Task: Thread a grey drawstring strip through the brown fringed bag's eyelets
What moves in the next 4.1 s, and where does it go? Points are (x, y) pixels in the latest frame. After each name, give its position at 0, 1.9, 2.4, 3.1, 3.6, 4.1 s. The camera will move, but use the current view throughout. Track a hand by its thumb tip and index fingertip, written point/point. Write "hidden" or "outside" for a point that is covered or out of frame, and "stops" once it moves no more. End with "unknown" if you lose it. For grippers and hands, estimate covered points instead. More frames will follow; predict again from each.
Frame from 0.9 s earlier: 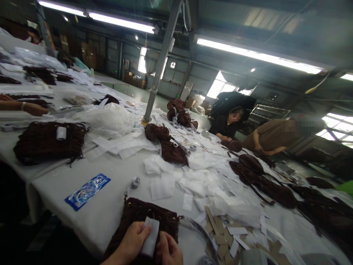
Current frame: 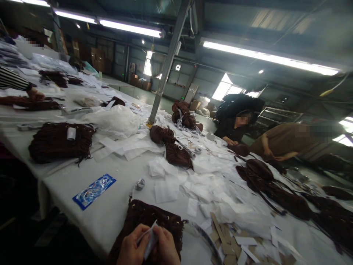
right hand: (154, 222)/(154, 234) outside outside (154, 235)/(152, 249) (154, 231)/(154, 247) (160, 230)/(165, 233)

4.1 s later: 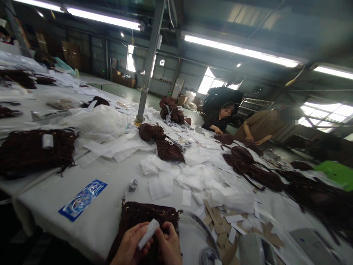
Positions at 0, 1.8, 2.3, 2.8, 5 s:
white paper wrapper: (148, 233) hidden hidden (147, 238) (159, 245)
right hand: (157, 225)/(162, 226) outside unknown

